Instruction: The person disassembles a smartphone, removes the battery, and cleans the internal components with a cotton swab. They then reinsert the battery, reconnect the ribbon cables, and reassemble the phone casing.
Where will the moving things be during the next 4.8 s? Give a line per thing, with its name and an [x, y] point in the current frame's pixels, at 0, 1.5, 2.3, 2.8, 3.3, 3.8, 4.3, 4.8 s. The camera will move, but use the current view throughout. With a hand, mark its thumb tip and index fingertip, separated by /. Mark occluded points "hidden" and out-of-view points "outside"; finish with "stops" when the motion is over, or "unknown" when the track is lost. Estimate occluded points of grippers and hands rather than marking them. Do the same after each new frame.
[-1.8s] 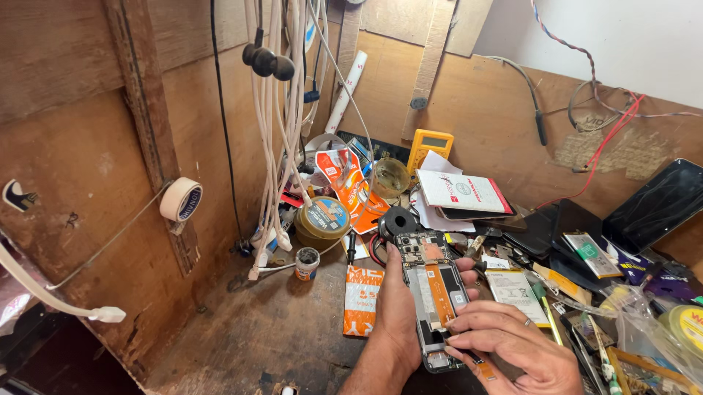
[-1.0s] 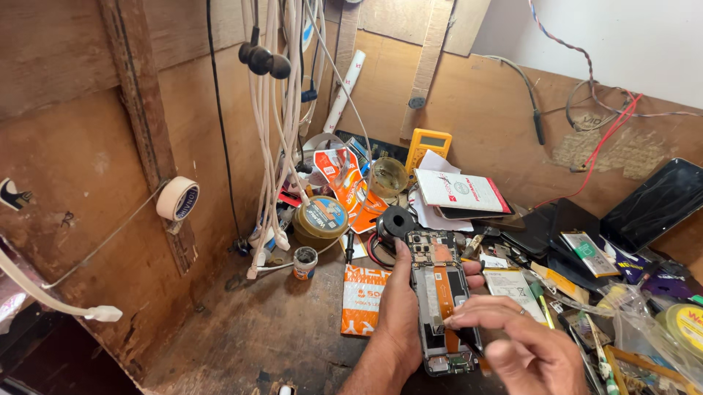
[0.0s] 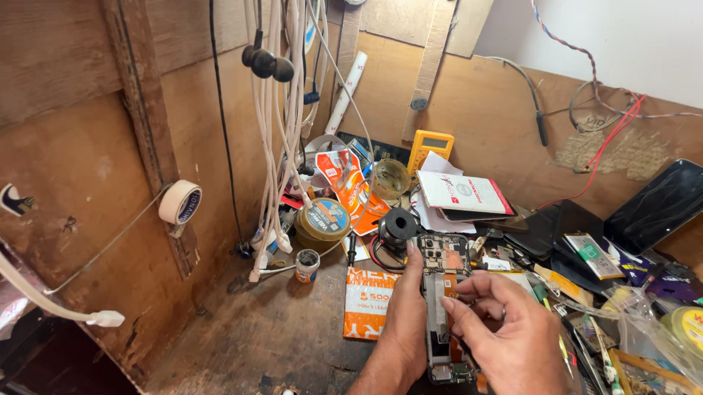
right hand: [453, 304]/[459, 289] [460, 284]/[462, 275] [454, 298]/[455, 280] [452, 292]/[460, 278] [458, 294]/[462, 277] [452, 297]/[456, 278] [449, 291]/[457, 276] [459, 292]/[460, 276]

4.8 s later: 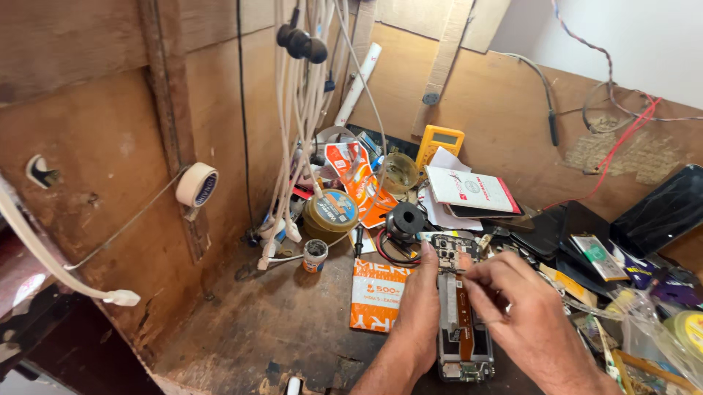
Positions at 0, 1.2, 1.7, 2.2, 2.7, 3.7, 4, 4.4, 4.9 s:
right hand: [472, 289]/[474, 274] [465, 286]/[475, 278] [459, 287]/[466, 278] [457, 280]/[468, 272] [459, 279]/[471, 274] [458, 281]/[467, 276] [457, 280]/[466, 278] [461, 289]/[470, 286] [461, 298]/[471, 293]

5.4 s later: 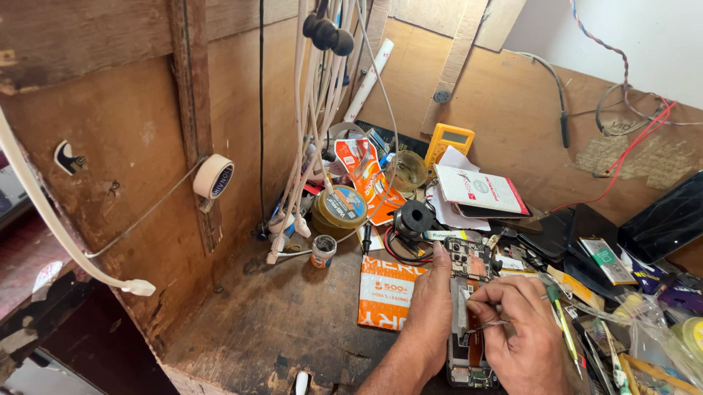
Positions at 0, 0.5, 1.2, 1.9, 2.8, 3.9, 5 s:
opened smartphone with orange ribbon cable: [468, 312] [472, 311] [463, 327] stops
white adhesive strip: [461, 308] [461, 308] [460, 325] [460, 327] [458, 328] [459, 331] [468, 348]
left hand: [436, 246]/[479, 268] [437, 247]/[480, 269] [456, 295]/[455, 259] [455, 307]/[453, 265] [455, 307]/[450, 260] stops
right hand: [477, 302]/[482, 294] [477, 304]/[490, 282] [469, 328]/[472, 313] [468, 325]/[470, 312] [481, 340]/[473, 321] [480, 354]/[476, 340] [486, 367]/[490, 357]

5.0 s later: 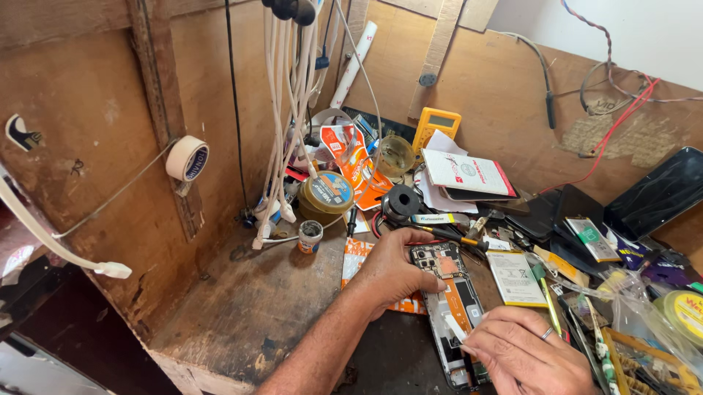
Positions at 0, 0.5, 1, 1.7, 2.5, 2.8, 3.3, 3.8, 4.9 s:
white adhesive strip: [455, 327] [454, 312] [445, 294] [443, 306] [441, 306] [439, 306] [439, 304] [442, 308] [449, 321]
left hand: [440, 290]/[433, 246] [442, 284]/[432, 245] [441, 267]/[423, 245] [425, 306]/[425, 237] [393, 348]/[418, 330] [386, 350]/[414, 332] [396, 343]/[412, 335] [405, 342]/[414, 329] [398, 337]/[418, 322]
right hand: [472, 344]/[475, 335] [481, 319]/[482, 306] [460, 297]/[464, 283] [466, 304]/[467, 290] [451, 297]/[456, 286] [447, 294]/[454, 280] [448, 293]/[453, 280] [461, 299]/[462, 287] [472, 339]/[471, 323]

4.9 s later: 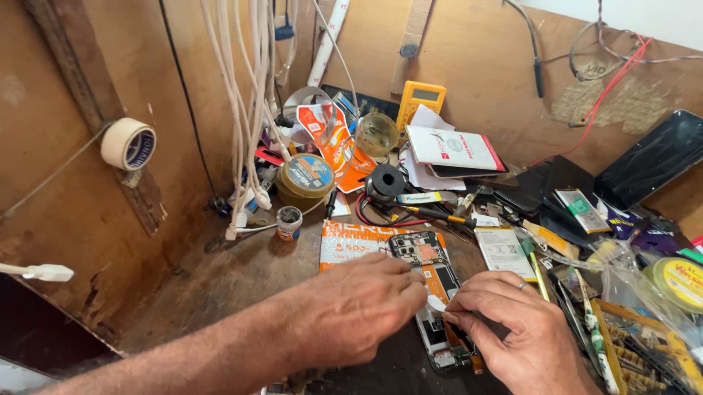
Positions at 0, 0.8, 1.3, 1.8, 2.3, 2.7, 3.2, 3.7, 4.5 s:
left hand: [382, 326]/[403, 309] [378, 321]/[400, 310] [402, 328]/[401, 315] [414, 271]/[415, 273] [422, 284]/[419, 285] [422, 283]/[420, 284] [420, 268]/[436, 268] [420, 278]/[432, 261] [424, 291]/[430, 261]

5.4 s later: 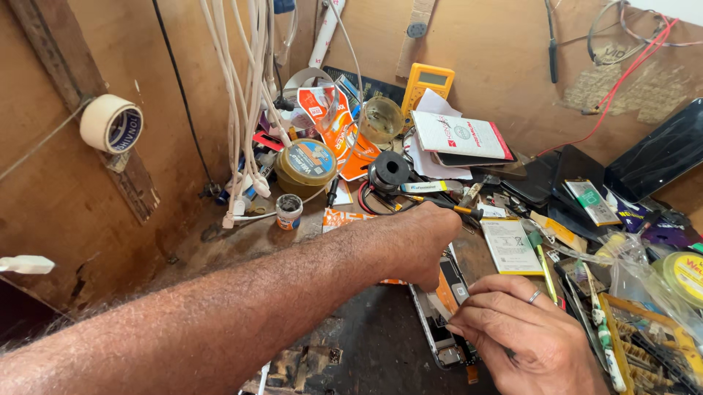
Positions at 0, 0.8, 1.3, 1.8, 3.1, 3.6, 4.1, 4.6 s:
white adhesive strip: [439, 308] [443, 317] [445, 327] [479, 379] [501, 356] [505, 346] [444, 243] hidden
left hand: [425, 287]/[435, 250] [425, 285]/[433, 250] [424, 284]/[432, 250] [423, 285]/[429, 249] [432, 287]/[414, 241] [426, 244]/[402, 227] [407, 193]/[392, 197] [316, 163]/[304, 169]
right hand: [461, 333]/[458, 318] [468, 341]/[464, 327] [473, 354]/[466, 345] outside/[507, 385] [526, 386]/[532, 378] [532, 368]/[537, 362] [471, 245]/[468, 241] [352, 247]/[370, 238]

